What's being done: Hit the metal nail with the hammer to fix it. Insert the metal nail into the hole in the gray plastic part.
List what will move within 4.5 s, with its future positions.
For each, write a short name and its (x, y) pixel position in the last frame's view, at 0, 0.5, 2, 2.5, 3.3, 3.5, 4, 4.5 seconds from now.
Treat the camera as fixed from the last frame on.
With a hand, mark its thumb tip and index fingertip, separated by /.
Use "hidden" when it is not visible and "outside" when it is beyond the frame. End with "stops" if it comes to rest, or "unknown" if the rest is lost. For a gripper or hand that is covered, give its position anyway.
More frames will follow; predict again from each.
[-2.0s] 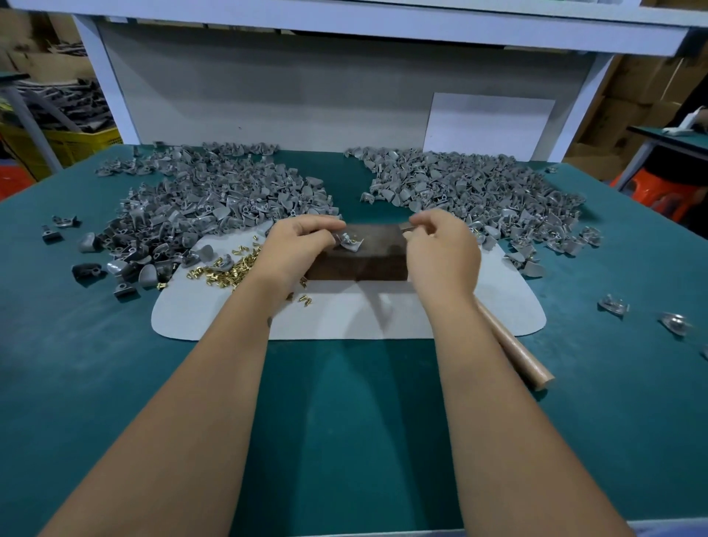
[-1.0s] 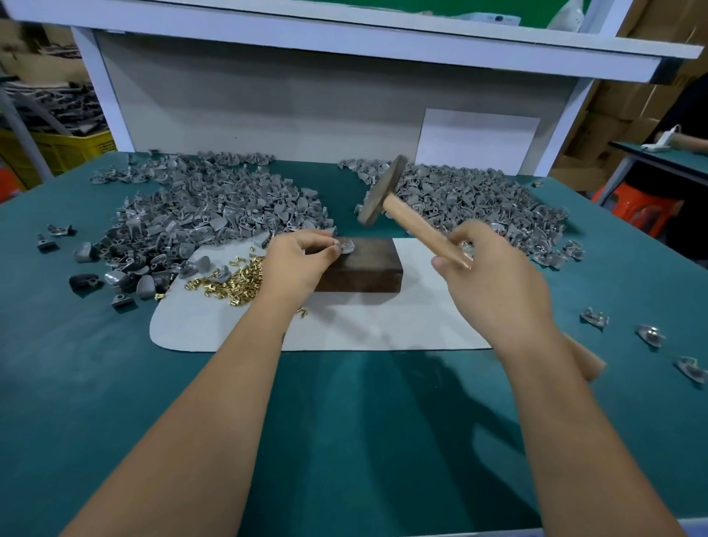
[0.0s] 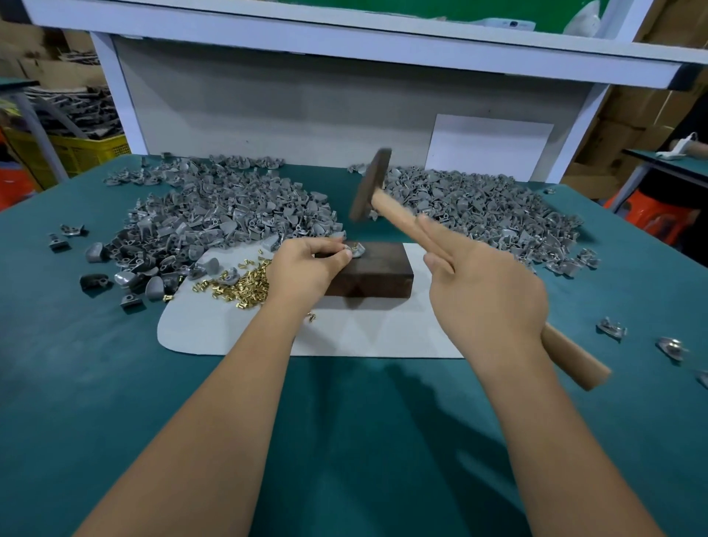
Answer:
wooden-handled hammer: (454, 258) (459, 272) (458, 279) (453, 225) (464, 308) stops
right hand: (434, 250)/(425, 209) (432, 258)/(413, 217) (430, 259)/(414, 218) (441, 219)/(432, 188) (397, 242)/(388, 238) (360, 249)/(355, 248) (360, 252)/(356, 254) (373, 256)/(369, 249)

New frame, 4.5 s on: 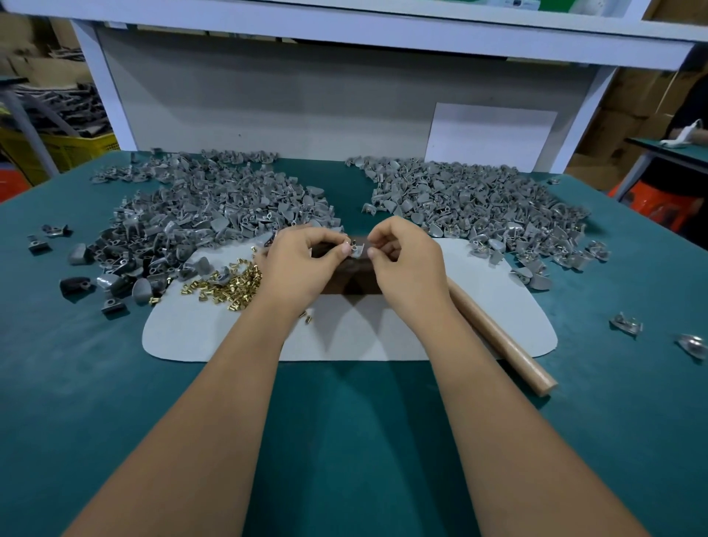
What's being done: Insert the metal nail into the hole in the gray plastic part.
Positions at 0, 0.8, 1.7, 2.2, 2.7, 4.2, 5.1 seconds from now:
gray plastic part: (357, 250) (362, 227) (334, 224) (354, 231) (364, 247) (359, 251) (360, 235)
small brass nail: hidden hidden (331, 212) (344, 226) (357, 239) (354, 245) (356, 228)
left hand: (351, 240)/(354, 241) (355, 234)/(357, 231) (333, 230)/(327, 206) (353, 240)/(350, 217) (362, 253)/(359, 234) (357, 262)/(360, 244) (351, 236)/(359, 230)
right hand: (372, 252)/(367, 245) (365, 237)/(364, 233) (369, 220)/(357, 224) (379, 232)/(373, 226) (378, 237)/(373, 234) (366, 241)/(362, 243) (350, 247)/(352, 223)

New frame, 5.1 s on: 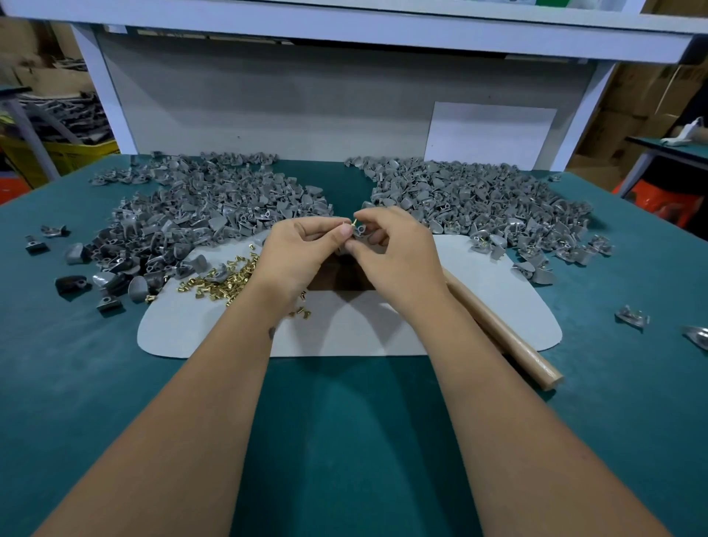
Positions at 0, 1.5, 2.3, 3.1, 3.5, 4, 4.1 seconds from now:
gray plastic part: (358, 229) (361, 233) (355, 229) (357, 233) (361, 247) stops
small brass nail: (354, 223) (359, 225) (353, 220) (356, 225) (362, 244) hidden hidden
left hand: (349, 230)/(357, 224) (349, 230)/(360, 229) (347, 228)/(349, 222) (346, 232)/(352, 224) (351, 244)/(355, 239) stops
right hand: (348, 242)/(350, 217) (357, 238)/(359, 201) (365, 233)/(362, 199) (358, 235)/(358, 209) (375, 228)/(364, 226) (360, 235)/(360, 242) (361, 234)/(359, 242)

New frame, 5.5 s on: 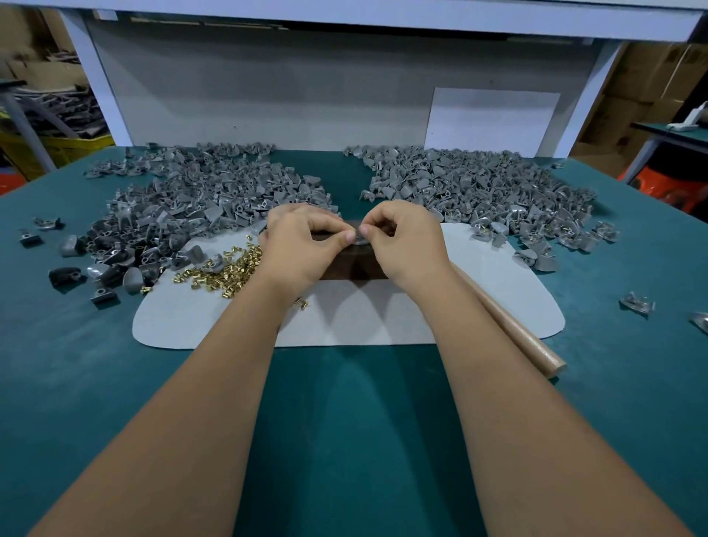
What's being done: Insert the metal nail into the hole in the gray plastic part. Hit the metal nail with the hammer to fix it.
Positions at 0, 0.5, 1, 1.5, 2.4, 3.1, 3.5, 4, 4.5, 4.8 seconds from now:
wooden-handled hammer: (473, 290) (473, 290) (473, 290) (473, 290) (467, 236) (476, 175) (470, 234) (464, 236) (461, 209) (466, 223)
right hand: (362, 226)/(359, 231) (360, 226)/(357, 230) (388, 196)/(366, 215) (423, 198)/(399, 215) (466, 252)/(476, 253) (460, 221)/(437, 154) (451, 243)/(422, 182) (438, 245)/(411, 184) (443, 222)/(423, 172) (451, 229)/(429, 183)

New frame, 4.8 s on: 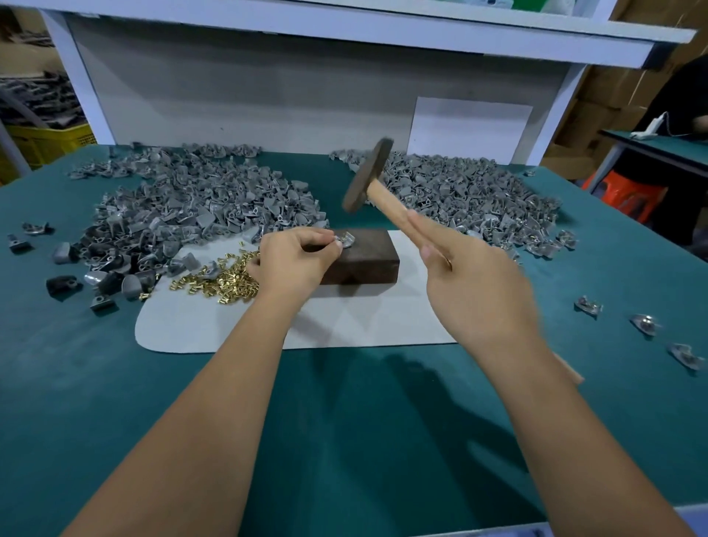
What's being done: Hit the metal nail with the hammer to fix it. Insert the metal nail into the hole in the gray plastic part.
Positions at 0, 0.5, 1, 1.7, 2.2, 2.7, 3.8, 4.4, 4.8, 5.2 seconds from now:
wooden-handled hammer: (440, 255) (444, 271) (442, 253) (418, 262) (464, 313) stops
gray plastic part: (344, 239) (343, 241) (345, 239) (346, 238) (362, 225) (371, 245) (360, 260) (361, 263) (364, 255) (361, 244)
small brass nail: (345, 237) (346, 237) (346, 237) (344, 232) (361, 218) (371, 241) hidden hidden (365, 253) (362, 240)
left hand: (339, 235)/(337, 236) (340, 237)/(339, 239) (341, 237)/(339, 242) (338, 235)/(344, 234) (349, 221)/(356, 223) (356, 240)/(363, 242) (349, 259)/(358, 265) (350, 256)/(360, 262) (358, 243)/(361, 250) (348, 238)/(355, 236)
right hand: (430, 245)/(411, 204) (419, 251)/(396, 211) (417, 246)/(402, 190) (421, 251)/(429, 272) (402, 237)/(397, 208) (361, 249)/(363, 237) (357, 268)/(370, 269) (350, 277)/(366, 275) (352, 264)/(362, 258) (381, 244)/(361, 231)

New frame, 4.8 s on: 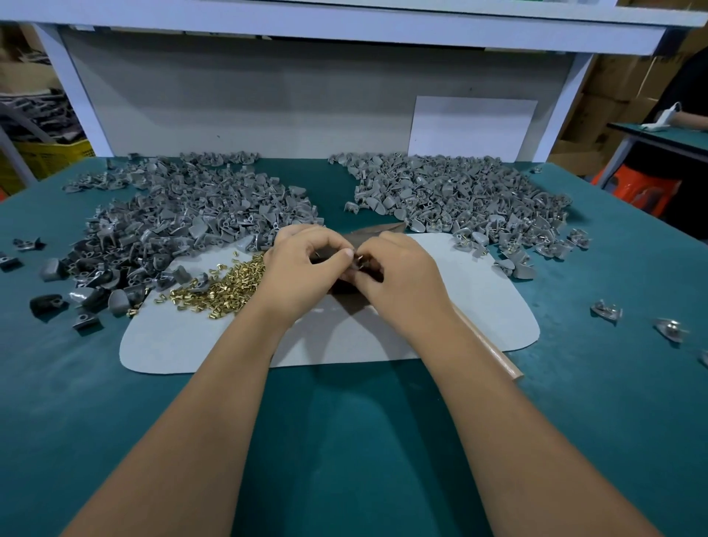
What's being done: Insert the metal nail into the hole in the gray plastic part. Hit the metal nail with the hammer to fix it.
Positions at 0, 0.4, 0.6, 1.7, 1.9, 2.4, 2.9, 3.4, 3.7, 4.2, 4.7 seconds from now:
wooden-handled hammer: (467, 322) (467, 322) (467, 322) (467, 322) (467, 322) (467, 322) (467, 322) (427, 267) (467, 226) (462, 271) (453, 278)
gray plastic part: (360, 262) (356, 250) (350, 251) stops
small brass nail: (361, 260) (357, 247) (352, 247) hidden hidden (349, 245) (348, 245) (350, 248) (347, 244) hidden hidden
left hand: (353, 250)/(357, 257) (343, 244)/(350, 242) (340, 247)/(344, 241) (342, 244)/(342, 242) (343, 245)/(343, 241) (338, 243)/(345, 243) (340, 243)/(344, 243) (341, 249)/(342, 244) (341, 245)/(341, 244) (342, 244)/(345, 252) (343, 245)/(344, 253)
right hand: (348, 272)/(358, 265) (378, 249)/(357, 237) (383, 248)/(361, 235) (356, 247)/(350, 250) (358, 249)/(355, 252) (377, 229)/(358, 223) (396, 231)/(388, 226) (428, 273)/(434, 275) (451, 221)/(457, 224) (435, 250)/(421, 212) (430, 255)/(415, 211)

